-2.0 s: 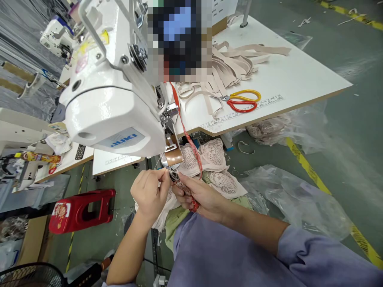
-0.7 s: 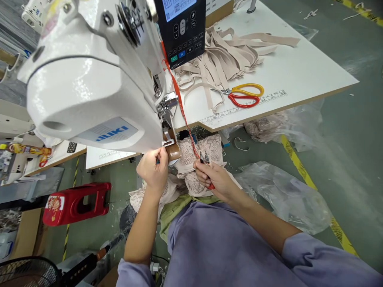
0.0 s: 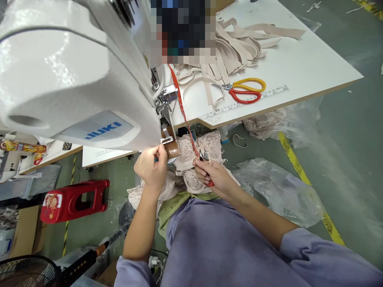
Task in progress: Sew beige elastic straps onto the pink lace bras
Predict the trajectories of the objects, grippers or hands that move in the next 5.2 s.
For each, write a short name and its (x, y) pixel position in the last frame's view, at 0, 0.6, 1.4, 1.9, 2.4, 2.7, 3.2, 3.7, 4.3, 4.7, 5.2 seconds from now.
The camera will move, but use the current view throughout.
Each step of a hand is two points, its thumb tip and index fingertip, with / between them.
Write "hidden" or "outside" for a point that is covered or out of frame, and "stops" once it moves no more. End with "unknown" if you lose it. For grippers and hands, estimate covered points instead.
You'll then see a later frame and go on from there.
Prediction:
red-handled thread snips on a red ribbon: (205, 162) (201, 160) (202, 159) (202, 159) (201, 157) (182, 146) (177, 139) (222, 136) hidden hidden hidden
pink lace bra: (196, 181) (196, 181) (196, 181) (196, 181) (196, 181) (196, 181) (196, 181) (196, 181) (210, 179) (222, 187) (201, 208)
beige elastic strap: (197, 80) (197, 80) (197, 80) (197, 80) (197, 80) (197, 80) (197, 80) (197, 80) (197, 80) (197, 80) (216, 95)
left hand: (160, 146)/(162, 153) (161, 146)/(163, 152) (160, 145)/(164, 158) (161, 145)/(164, 158) (162, 144)/(164, 157) (160, 144)/(162, 154) (165, 150)/(162, 156) (175, 187)/(177, 182) (200, 183)/(201, 180) (223, 179)/(218, 182) (187, 179)/(183, 192)
right hand: (195, 160)/(197, 169) (191, 158)/(190, 165) (192, 159)/(194, 167) (192, 160)/(194, 167) (190, 158)/(191, 164) (171, 145)/(160, 140) (164, 142)/(168, 145) (211, 133)/(208, 134) (222, 161)/(223, 161) (221, 164)/(226, 172) (224, 98)/(215, 99)

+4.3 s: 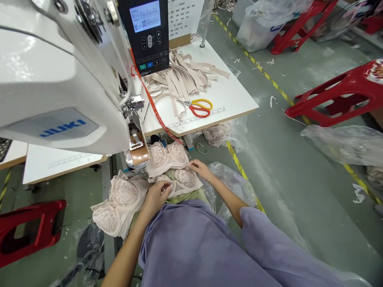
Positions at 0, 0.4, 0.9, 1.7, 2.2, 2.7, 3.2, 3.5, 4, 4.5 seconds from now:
pink lace bra: (178, 183) (187, 188) (167, 211) (147, 223) (154, 225) (158, 213) (159, 207) (160, 202) (157, 200) (130, 212)
beige elastic strap: (168, 96) (168, 96) (179, 111) (136, 181) (158, 168) (144, 186) (152, 157) (134, 191) (132, 190) (134, 169)
left hand: (170, 187)/(171, 185) (188, 181)/(185, 184) (157, 183)/(154, 197) (157, 197)/(156, 177) (152, 198)/(144, 210) (154, 188)/(153, 199) (149, 184)/(151, 197) (148, 184)/(148, 195) (145, 185)/(145, 194) (141, 181)/(138, 197)
right hand: (188, 166)/(189, 166) (186, 167)/(190, 174) (186, 114)/(180, 113) (149, 180)/(154, 176) (182, 123)/(185, 125) (153, 180)/(152, 189) (156, 149)/(158, 155) (145, 75)/(143, 77) (142, 66)/(137, 61) (163, 168)/(156, 167)

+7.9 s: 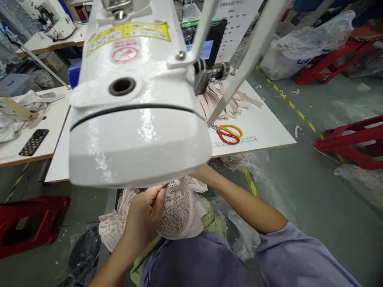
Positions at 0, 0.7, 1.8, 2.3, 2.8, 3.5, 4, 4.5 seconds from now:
pink lace bra: (178, 210) (181, 200) (183, 197) (186, 198) (181, 199) (177, 199) (180, 196) (188, 214)
beige elastic strap: (193, 183) hidden hidden hidden hidden (181, 172) (179, 164) (173, 180)
left hand: (163, 191)/(169, 182) (162, 197)/(166, 185) (179, 197)/(173, 178) (179, 195)/(174, 176) (163, 194)/(152, 179) (166, 188)/(154, 181) (169, 187)/(155, 181) (171, 197)/(154, 185)

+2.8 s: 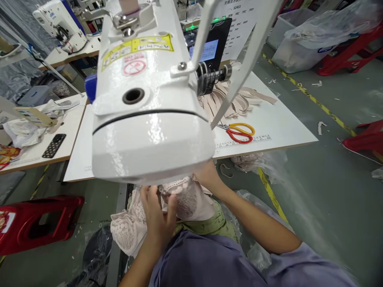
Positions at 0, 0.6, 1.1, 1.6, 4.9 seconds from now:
pink lace bra: (189, 199) (185, 199) (188, 197) (196, 214) hidden
beige elastic strap: hidden (188, 173) (187, 164) (181, 181) hidden
left hand: (171, 195)/(160, 179) (174, 188)/(162, 181) (177, 187)/(163, 181) (179, 197)/(162, 185) unknown
right hand: (185, 158)/(182, 156) (186, 181)/(187, 174) (189, 184)/(189, 173) (186, 191)/(185, 188) unknown

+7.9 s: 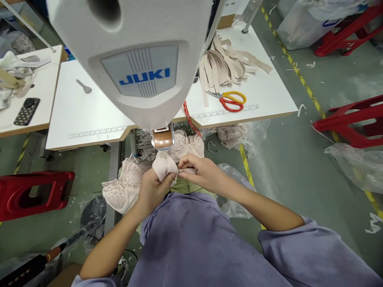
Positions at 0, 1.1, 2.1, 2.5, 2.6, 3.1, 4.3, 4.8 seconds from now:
pink lace bra: (165, 167) (165, 166) (158, 166) (145, 145) (145, 145) (146, 145) (144, 148) (146, 148)
beige elastic strap: (187, 171) (187, 169) (177, 154) (170, 135) (170, 135) (179, 136) hidden hidden
left hand: (174, 173)/(174, 177) (176, 173)/(175, 178) (130, 184)/(138, 149) (157, 164)/(162, 146) (156, 162)/(162, 145) (159, 159)/(164, 140) (163, 155)/(162, 138) (163, 155)/(160, 136)
right hand: (180, 174)/(179, 170) (179, 173)/(178, 175) (170, 161)/(168, 162) (169, 137)/(174, 142) (168, 137)/(173, 143) (168, 135)/(165, 138) unknown

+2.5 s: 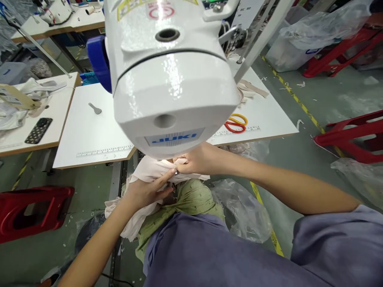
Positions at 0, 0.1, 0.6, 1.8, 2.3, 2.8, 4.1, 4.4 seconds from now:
pink lace bra: (156, 170) (156, 169) (156, 170) (154, 172) (156, 172) (156, 174) hidden (175, 179)
beige elastic strap: (181, 162) (181, 162) (189, 162) hidden hidden hidden hidden (178, 179)
left hand: (166, 187)/(172, 171) (164, 185)/(172, 170) (169, 184)/(174, 165) (173, 180)/(172, 162) (173, 179)/(170, 160) (173, 179)/(170, 160) unknown
right hand: (180, 164)/(185, 169) (179, 163)/(184, 169) (179, 161)/(176, 163) unknown

